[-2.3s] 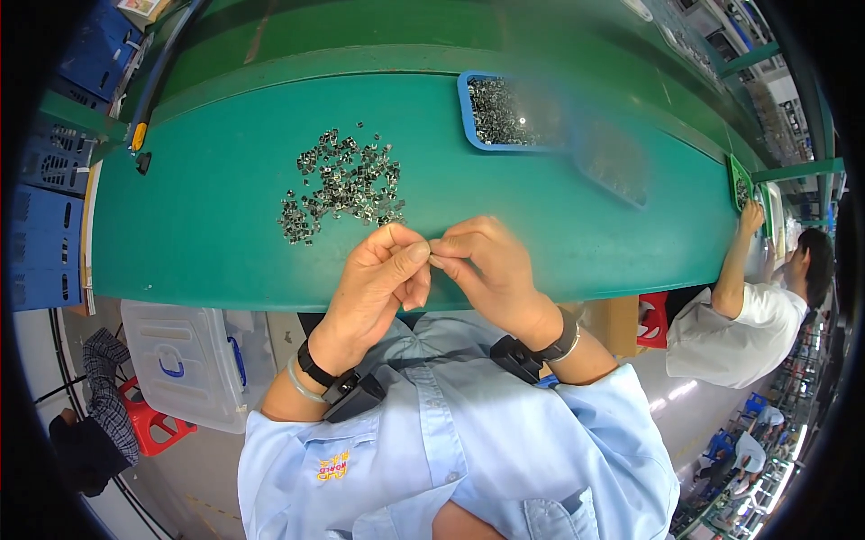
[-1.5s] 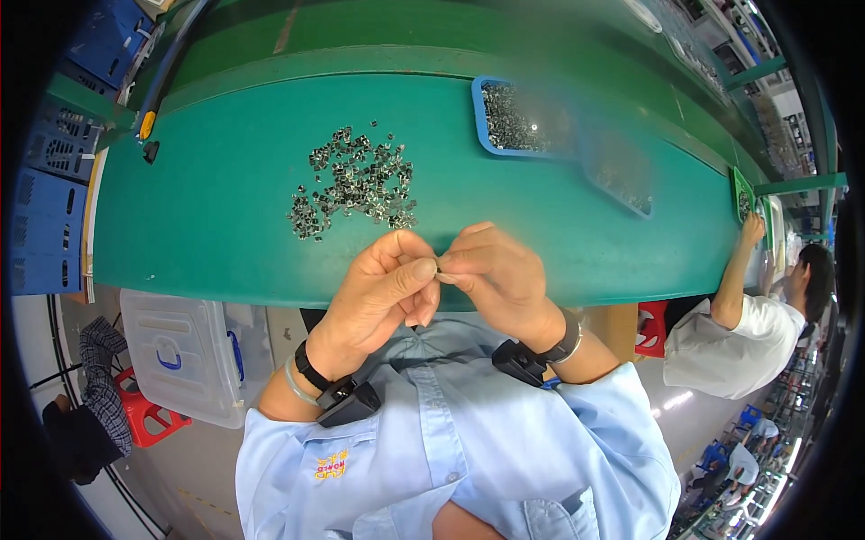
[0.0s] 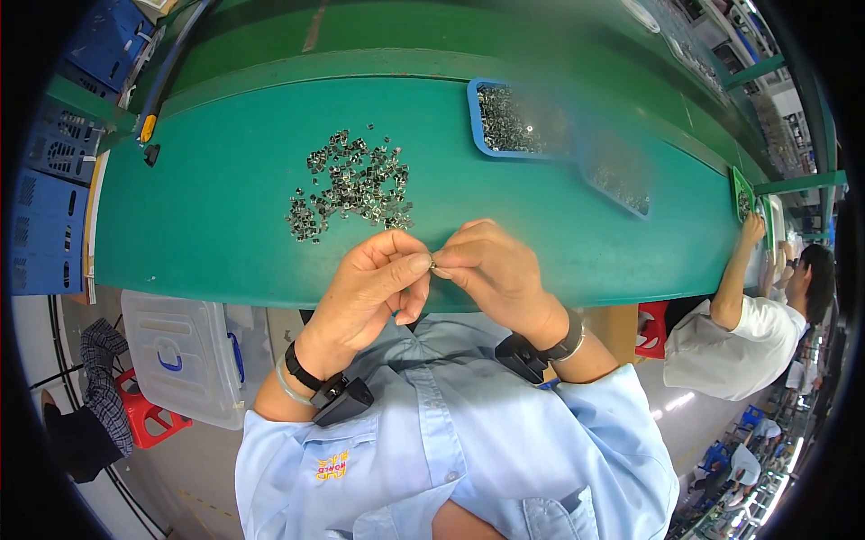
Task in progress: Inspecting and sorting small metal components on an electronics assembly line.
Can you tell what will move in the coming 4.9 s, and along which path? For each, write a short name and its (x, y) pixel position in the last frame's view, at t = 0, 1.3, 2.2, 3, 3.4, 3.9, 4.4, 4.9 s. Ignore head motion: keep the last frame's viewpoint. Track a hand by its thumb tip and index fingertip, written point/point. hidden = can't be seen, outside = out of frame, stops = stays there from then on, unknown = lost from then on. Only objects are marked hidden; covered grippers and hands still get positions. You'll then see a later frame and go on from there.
small metal component: hidden hidden hidden (425, 175) (427, 176) (426, 234) (426, 247) (430, 251)
left hand: (419, 253)/(422, 261) (415, 255)/(424, 261) (397, 255)/(410, 253) (372, 235)/(387, 220) (381, 236)/(396, 227) (412, 229)/(423, 232) (412, 239)/(422, 248) (416, 243)/(422, 250)
right hand: (442, 271)/(442, 261) (441, 271)/(443, 262) (529, 137)/(533, 130) (459, 182)/(453, 170) (437, 181)/(439, 169) (436, 245)/(436, 227) (434, 259)/(435, 243) (442, 264)/(443, 249)

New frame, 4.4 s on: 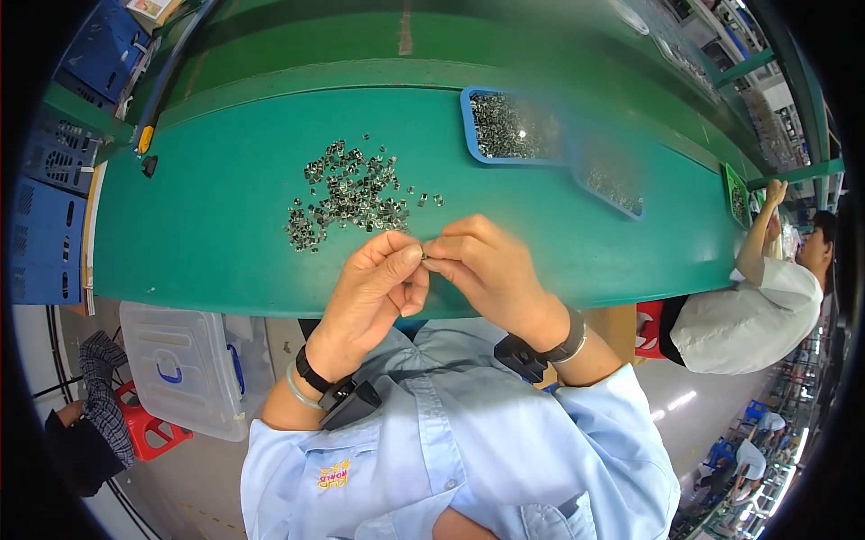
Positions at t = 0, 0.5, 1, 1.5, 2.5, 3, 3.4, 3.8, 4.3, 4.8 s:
small metal component: (424, 254) (428, 258) (432, 267) (439, 261) (441, 261) (457, 238) hidden hidden hidden hidden
small metal component: (439, 202) (439, 202) (439, 202) (439, 202) (439, 202) (439, 202) (439, 202) (442, 210) (434, 245) (431, 253)
left hand: (411, 246)/(420, 255) (414, 251)/(420, 257) (418, 258)/(425, 264) (418, 254)/(427, 262) (425, 253)/(431, 264) (430, 245)/(440, 250) (394, 248)/(405, 247) (403, 243)/(414, 245) (419, 240)/(432, 255) (418, 243)/(431, 260)
right hand: (433, 265)/(433, 250) (440, 271)/(441, 256) (440, 278)/(443, 267) (445, 273)/(448, 262) (446, 271)/(450, 261) (467, 238)/(474, 231) (497, 161)/(500, 152) (452, 218)/(453, 208) (442, 256)/(444, 243) (443, 260)/(445, 248)

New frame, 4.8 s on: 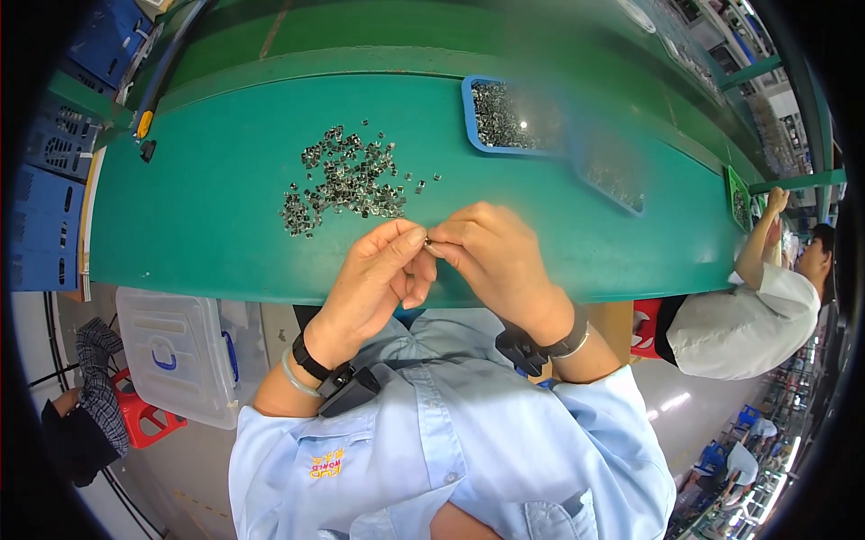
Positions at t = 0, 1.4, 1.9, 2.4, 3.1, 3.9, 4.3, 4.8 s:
small metal component: (427, 240) (430, 256) (435, 260) (438, 258) hidden hidden hidden hidden
left hand: (414, 230)/(427, 248) (415, 248)/(420, 258) (416, 250)/(426, 259) (422, 247)/(430, 259) (392, 238)/(403, 249) (397, 244)/(410, 250) (397, 254)/(410, 259) (384, 248)/(397, 253)
right hand: (439, 248)/(441, 235) (433, 269)/(439, 258) (441, 271)/(444, 260) (441, 270)/(444, 261) (495, 139)/(500, 130) (374, 101)/(375, 92) (355, 107)/(354, 98) (570, 116)/(570, 107)

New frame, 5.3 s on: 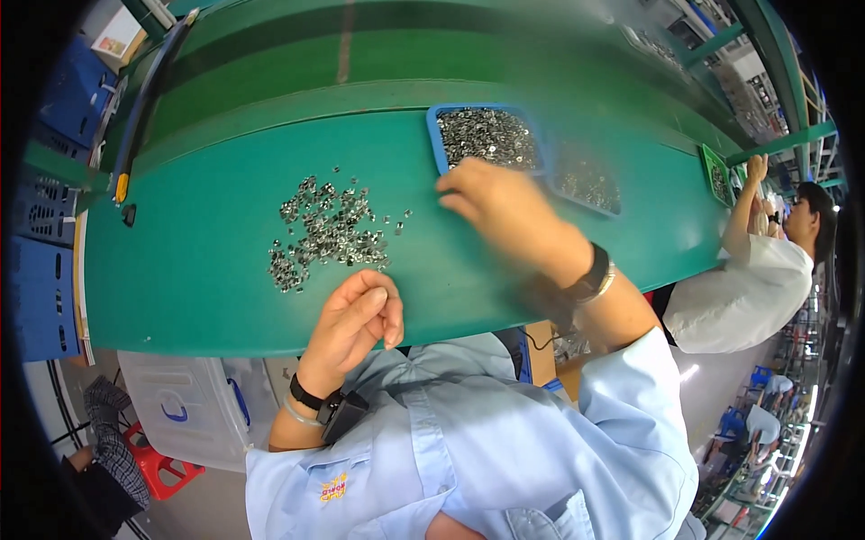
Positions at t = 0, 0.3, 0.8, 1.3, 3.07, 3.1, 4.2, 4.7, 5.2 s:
small metal component: (408, 213) (413, 216) (413, 267) (416, 280) hidden hidden hidden hidden hidden
small metal component: (400, 224) (400, 224) (400, 224) (400, 224) (400, 224) (400, 224) (417, 283) (423, 292) (423, 294)
left hand: (376, 289)/(390, 292) (380, 290)/(394, 293) (407, 272)/(411, 269) (403, 279)/(414, 282) (388, 287)/(399, 286) (387, 287)/(398, 286) (404, 282)/(418, 289) (408, 290)/(417, 290) (409, 293)/(418, 296)
right hand: (459, 193)/(456, 181) (424, 218)/(422, 208) (425, 275)/(425, 266) (425, 290)/(426, 277) (469, 167)/(471, 151) (470, 163)/(472, 145) (427, 293)/(415, 277) (428, 299)/(427, 287) (427, 304)/(430, 292)

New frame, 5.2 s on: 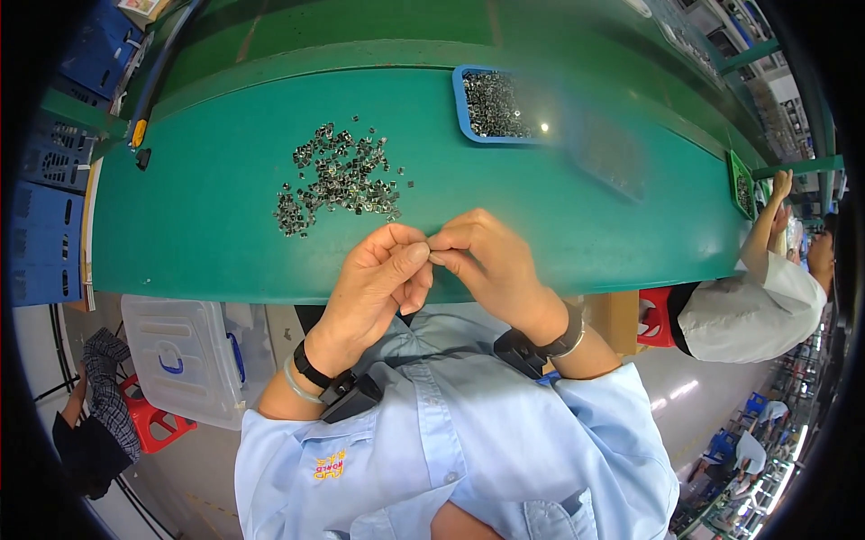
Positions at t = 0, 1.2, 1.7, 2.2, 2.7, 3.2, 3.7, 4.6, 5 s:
small metal component: (409, 184) (409, 184) (409, 184) (409, 184) (409, 184) (409, 184) (409, 184) (420, 230) (422, 238)
left hand: (415, 244)/(424, 249) (411, 241)/(426, 251) (415, 242)/(426, 252) (416, 238)/(425, 251) (414, 238)/(424, 252) (419, 230)/(429, 240) (376, 232)/(388, 227) (407, 227)/(423, 234) (407, 230)/(419, 238)
right hand: (434, 259)/(437, 245) (438, 264)/(443, 249) (439, 266)/(441, 254) (439, 261)/(442, 249) (438, 262)/(440, 250) (444, 239)/(448, 229) (444, 178)/(448, 163) (433, 240)/(434, 225) (434, 245)/(436, 235)

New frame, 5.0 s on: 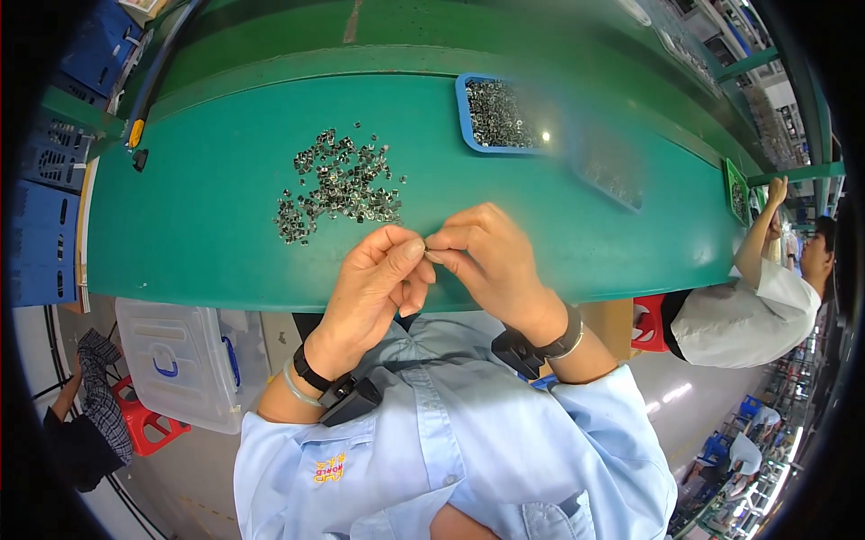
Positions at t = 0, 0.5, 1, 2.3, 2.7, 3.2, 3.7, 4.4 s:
small metal component: (426, 248) (427, 252) (437, 250) (436, 251) (438, 249) (445, 247) stops
left hand: (410, 239)/(422, 247) (414, 246)/(421, 249) (417, 238)/(428, 251) (424, 240)/(427, 254) (424, 239)/(430, 251) (426, 232)/(434, 251) (428, 235)/(434, 251) (430, 239)/(435, 252)

